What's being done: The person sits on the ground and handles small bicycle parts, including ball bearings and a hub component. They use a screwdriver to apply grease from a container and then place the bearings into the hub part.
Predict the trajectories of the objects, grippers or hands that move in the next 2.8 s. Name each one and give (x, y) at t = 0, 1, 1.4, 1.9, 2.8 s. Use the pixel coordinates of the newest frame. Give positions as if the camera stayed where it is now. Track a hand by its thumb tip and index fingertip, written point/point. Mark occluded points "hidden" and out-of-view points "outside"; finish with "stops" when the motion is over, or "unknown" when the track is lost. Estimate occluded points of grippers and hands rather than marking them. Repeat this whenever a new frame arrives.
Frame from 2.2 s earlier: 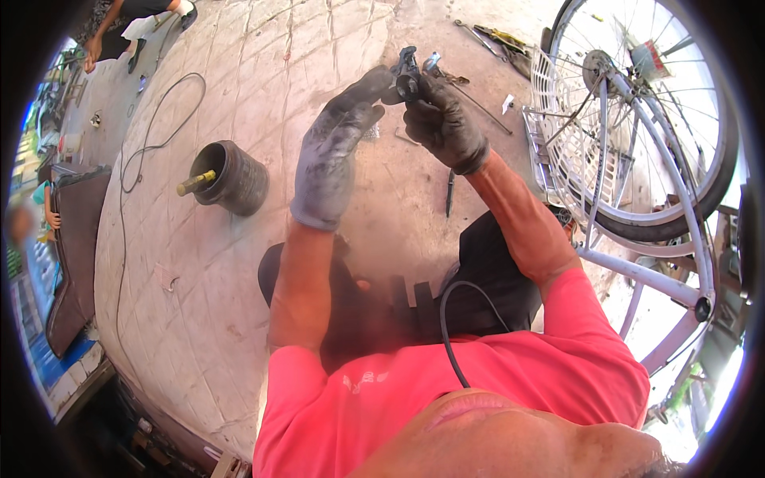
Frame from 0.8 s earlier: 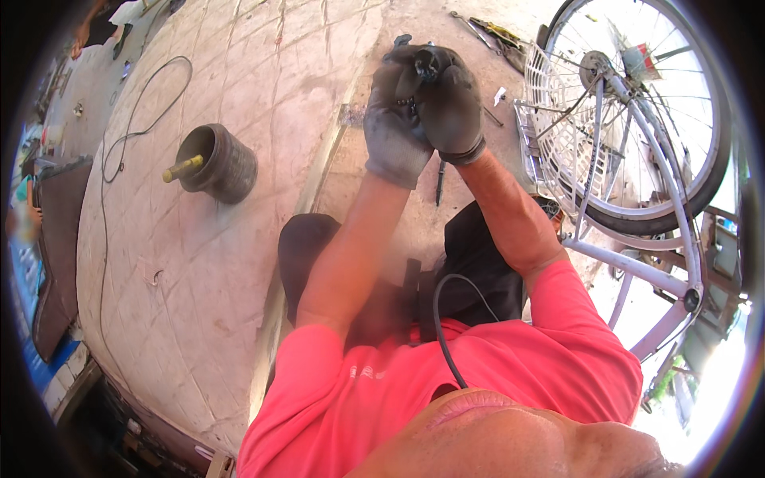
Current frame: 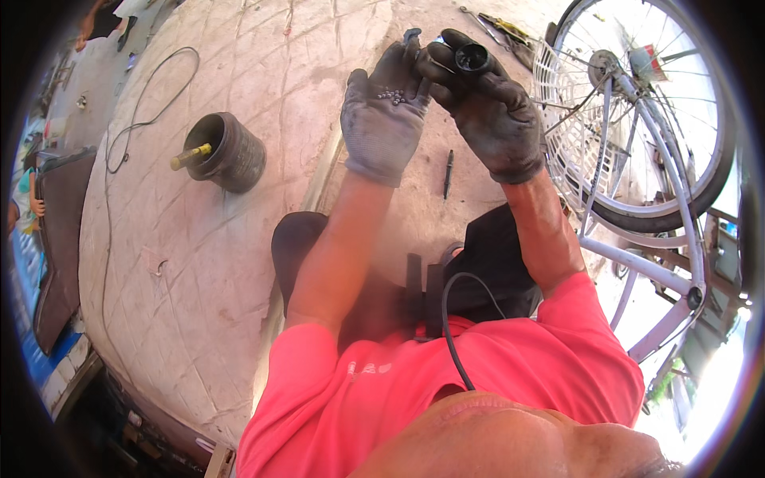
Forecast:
black metal bearing cup: (472, 59) (533, 172) (494, 158) (483, 149) hidden
small steel ball bearings: (392, 96) (501, 145) (459, 138) (458, 132) hidden
left hand: (357, 71)/(398, 46) (480, 96)/(537, 107) (429, 96)/(489, 98) (440, 97)/(495, 94) (385, 71)/(434, 60)
right hand: (472, 91)/(450, 48) (529, 192)/(535, 153) (491, 179)/(500, 129) (480, 169)/(485, 121) (522, 127)/(493, 98)

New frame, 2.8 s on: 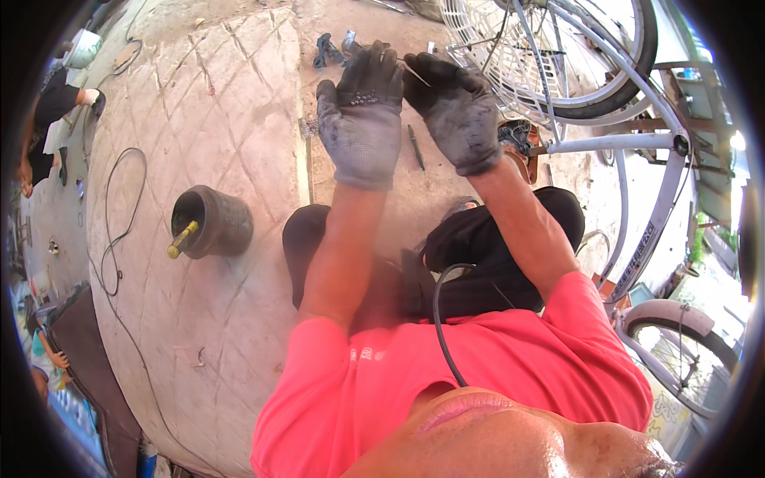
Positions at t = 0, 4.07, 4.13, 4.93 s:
black metal bearing cup: hidden (324, 152) (323, 153) (328, 180)
yellow-handled screwdriver: (185, 237) (225, 225) (226, 224) (233, 230)
left hand: (323, 82)/(361, 52) (168, 277)/(179, 241) (167, 273)/(179, 239) (157, 243)/(200, 233)
right hand: (463, 74)/(427, 61) (328, 155)/(299, 137) (330, 161)/(299, 135) (348, 194)/(309, 169)

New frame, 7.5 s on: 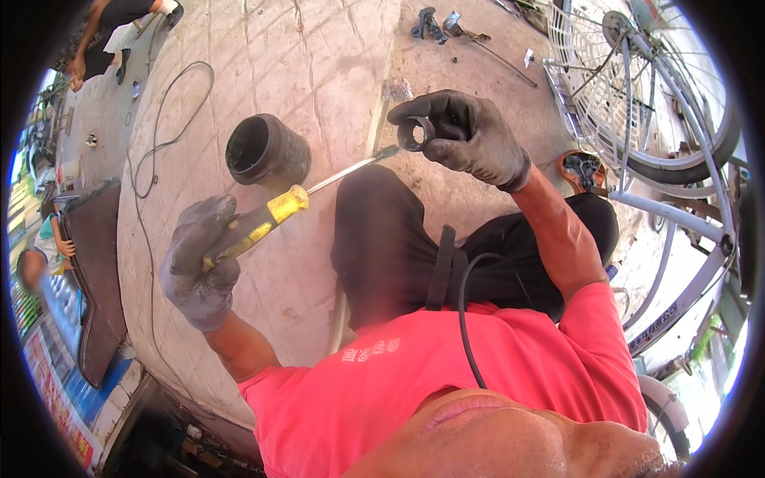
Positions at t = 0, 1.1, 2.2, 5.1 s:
black metal bearing cup: (415, 133) (425, 131) (507, 45) (508, 103)
yellow-handled screwdriver: (289, 203) (217, 159) (252, 131) (252, 131)
left hand: (235, 272)/(215, 216) (198, 158)/(201, 152) (443, 45)/(499, 44) (463, 49)/(516, 42)
right hand: (422, 150)/(397, 113) (430, 142)/(408, 110) (504, 60)/(493, 31) (512, 120)/(498, 76)

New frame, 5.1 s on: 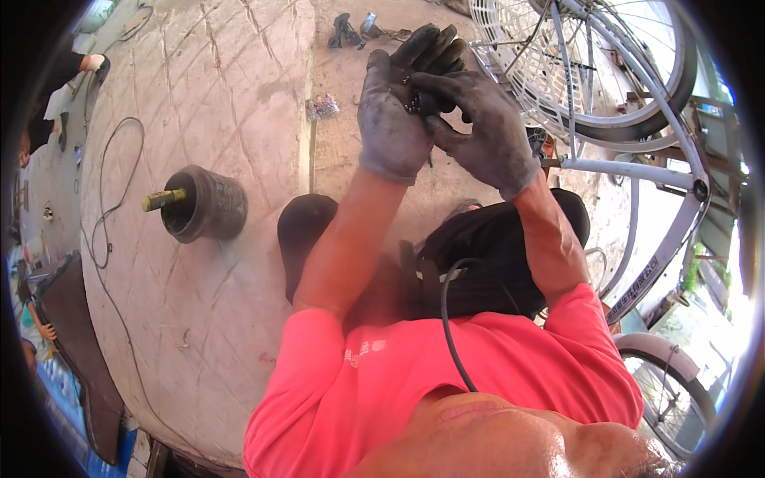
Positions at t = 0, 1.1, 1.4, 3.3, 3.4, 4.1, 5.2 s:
black metal bearing cup: (428, 102) (444, 83) (440, 81) hidden hidden (425, 93) (428, 82)
small steel ball bearings: (412, 100) (421, 100) (423, 100) hidden hidden (407, 95) (420, 83)
left hand: (370, 53)/(428, 32) (418, 73)/(430, 37) (416, 70)/(427, 36) (326, 60)/(384, 24) (325, 65)/(382, 27) (355, 52)/(425, 29) (394, 65)/(427, 39)
right hand: (437, 118)/(411, 75) (445, 104)/(441, 63) (445, 106)/(437, 57) (411, 121)/(395, 84) (414, 119)/(395, 81) (427, 108)/(414, 67) (433, 104)/(433, 59)

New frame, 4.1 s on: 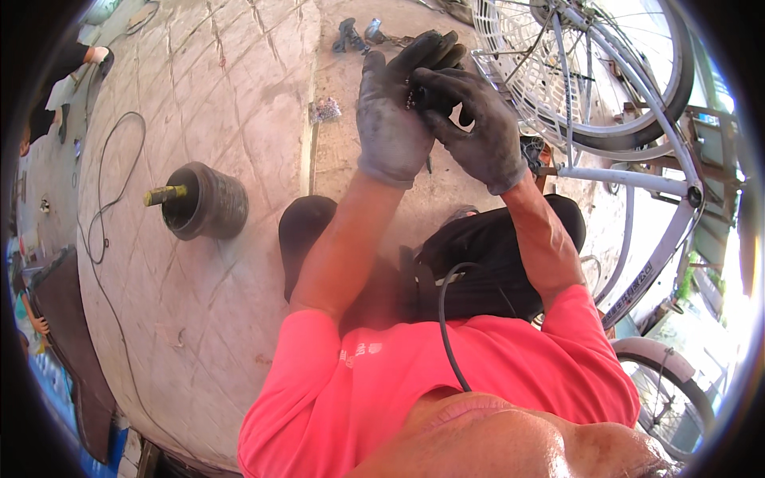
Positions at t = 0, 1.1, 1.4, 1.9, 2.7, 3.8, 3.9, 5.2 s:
small steel ball bearings: (412, 100) (426, 89) (430, 88) (427, 93) (422, 101) (421, 106) (424, 100) hidden
left hand: (364, 57)/(432, 37) (401, 71)/(434, 46) (415, 70)/(439, 46) (415, 74)/(434, 46) (365, 60)/(419, 40) (337, 56)/(404, 29) (343, 57)/(411, 29) (358, 60)/(429, 39)
right hand: (432, 113)/(421, 74) (437, 109)/(440, 66) (443, 107)/(444, 64) (439, 107)/(442, 68) (437, 121)/(430, 74) (435, 126)/(424, 81) (439, 119)/(428, 74) (425, 113)/(419, 79)

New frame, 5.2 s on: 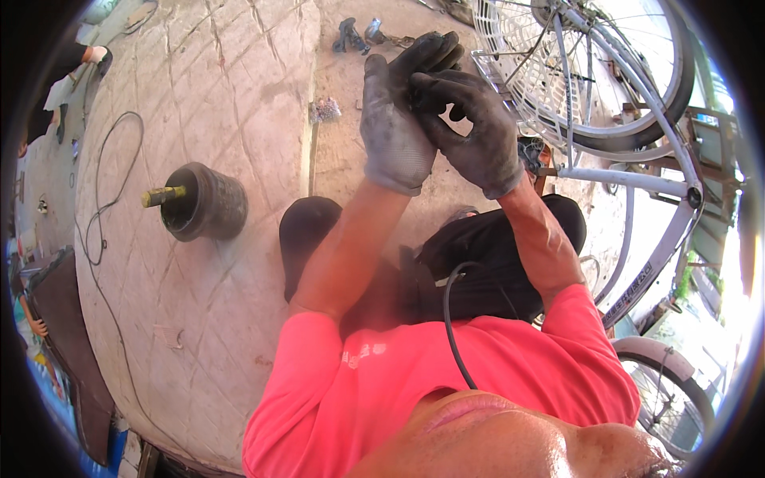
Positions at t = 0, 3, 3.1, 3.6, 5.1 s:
left hand: (362, 59)/(434, 39) (349, 55)/(411, 25) (345, 55)/(408, 24) (341, 56)/(404, 23) (357, 54)/(424, 33)

